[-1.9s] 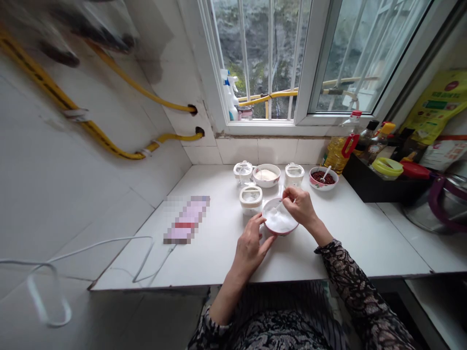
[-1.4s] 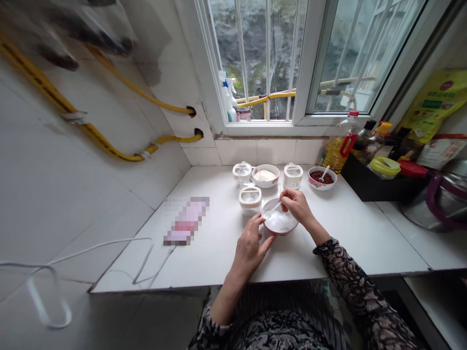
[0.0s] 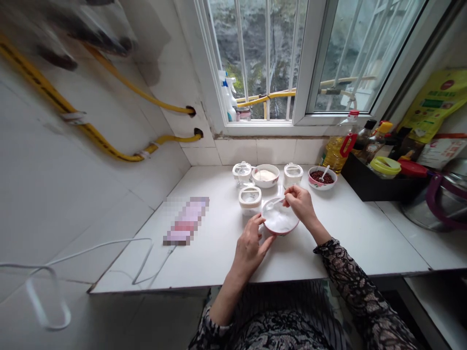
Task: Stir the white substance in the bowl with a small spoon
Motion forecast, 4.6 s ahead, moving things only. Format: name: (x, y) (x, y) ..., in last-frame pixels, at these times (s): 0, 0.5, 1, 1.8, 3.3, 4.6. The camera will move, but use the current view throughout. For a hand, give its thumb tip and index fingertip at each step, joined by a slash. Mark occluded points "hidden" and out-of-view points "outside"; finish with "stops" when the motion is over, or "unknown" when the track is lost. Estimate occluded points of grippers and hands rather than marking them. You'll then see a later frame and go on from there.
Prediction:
small white plastic spoon: (277, 202) (278, 202) (266, 189) (275, 200) (275, 206) (259, 197)
right hand: (287, 197)/(284, 197) (289, 196)/(287, 196) (277, 189)/(276, 189) (284, 194)/(282, 194) (283, 202)/(278, 203) (269, 197)/(263, 201)

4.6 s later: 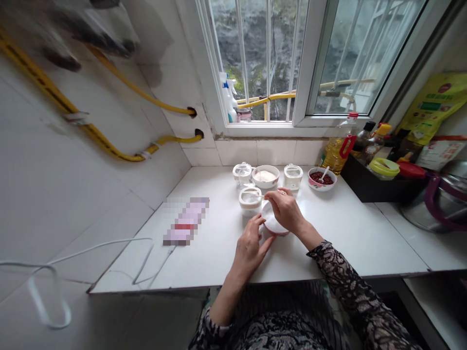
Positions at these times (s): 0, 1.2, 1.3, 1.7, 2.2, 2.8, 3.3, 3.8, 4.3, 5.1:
small white plastic spoon: (259, 197) (276, 205) (277, 204) (270, 191) (274, 197) (278, 204) (277, 206) (279, 203) (268, 189) (274, 209)
right hand: (269, 198)/(263, 201) (285, 198)/(283, 199) (287, 197)/(284, 198) (282, 190)/(280, 189) (285, 194)/(281, 194) (285, 200)/(282, 201) (285, 200)/(282, 202) (286, 198)/(284, 200) (280, 188)/(280, 188) (281, 204)/(278, 205)

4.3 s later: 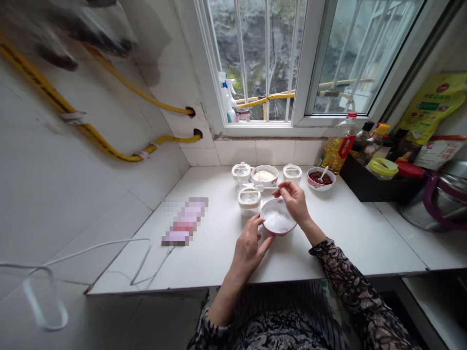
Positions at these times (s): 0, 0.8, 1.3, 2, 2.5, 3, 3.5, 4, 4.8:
small white plastic spoon: (267, 189) (273, 209) (276, 204) (270, 191) (275, 198) (273, 210) (276, 211) (278, 207) (262, 194)
right hand: (279, 188)/(279, 188) (280, 204)/(277, 205) (285, 199)/(282, 199) (282, 189)/(281, 189) (284, 193)/(281, 193) (279, 205)/(276, 207) (282, 203)/(280, 205) (285, 199)/(284, 202) (275, 195)/(271, 198)

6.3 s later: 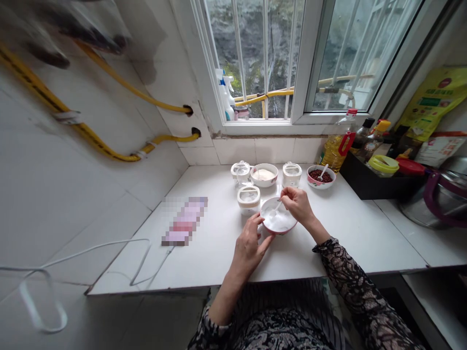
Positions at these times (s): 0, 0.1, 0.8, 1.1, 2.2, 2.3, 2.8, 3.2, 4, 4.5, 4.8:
small white plastic spoon: (277, 205) (277, 205) (276, 206) (278, 205) (265, 189) (261, 194) (278, 203) (274, 210) (273, 208) (275, 206) (278, 201)
right hand: (283, 198)/(281, 201) (283, 198)/(282, 201) (284, 198)/(283, 200) (286, 197)/(284, 199) (277, 190)/(276, 190) (272, 194)/(269, 197) (285, 198)/(283, 200) (279, 204)/(276, 206) (279, 203)/(277, 205) (283, 200)/(281, 201) (287, 194)/(285, 195)

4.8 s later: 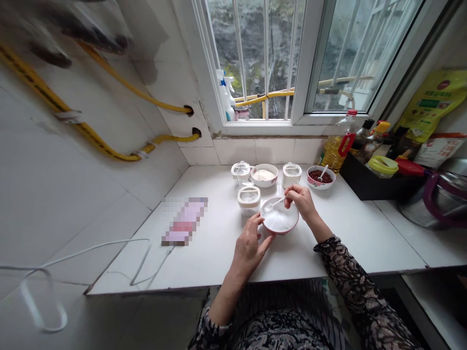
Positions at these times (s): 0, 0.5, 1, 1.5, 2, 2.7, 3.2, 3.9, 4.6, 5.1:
small white plastic spoon: (278, 201) (257, 198) (275, 207) (276, 204) (275, 205) (273, 209) (276, 204) (259, 195) (271, 206) (272, 206)
right hand: (287, 194)/(285, 196) (268, 199)/(263, 202) (279, 202)/(279, 204) (283, 199)/(280, 202) (283, 201)/(280, 202) (280, 203)/(278, 205) (284, 198)/(283, 199) (270, 196)/(265, 199) (279, 202)/(276, 202) (278, 203)/(274, 205)

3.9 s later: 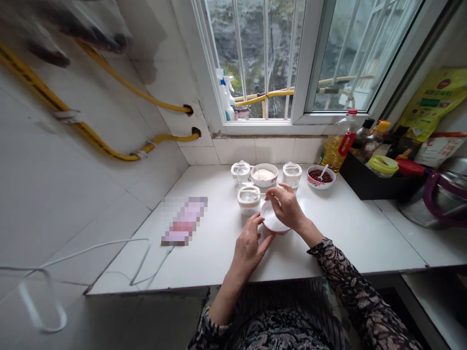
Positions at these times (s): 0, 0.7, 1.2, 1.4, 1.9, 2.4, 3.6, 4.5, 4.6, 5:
small white plastic spoon: (260, 194) (271, 206) (272, 206) (275, 204) (276, 199) (259, 193) (273, 209) (274, 196) (267, 191) (262, 193)
right hand: (271, 196)/(266, 199) (280, 201)/(276, 202) (278, 202)/(275, 205) (283, 200)/(278, 201) (286, 193)/(284, 193) (272, 196)/(262, 195) (280, 202)/(276, 208) (285, 190)/(280, 191) (280, 188)/(275, 188) (273, 194)/(264, 192)

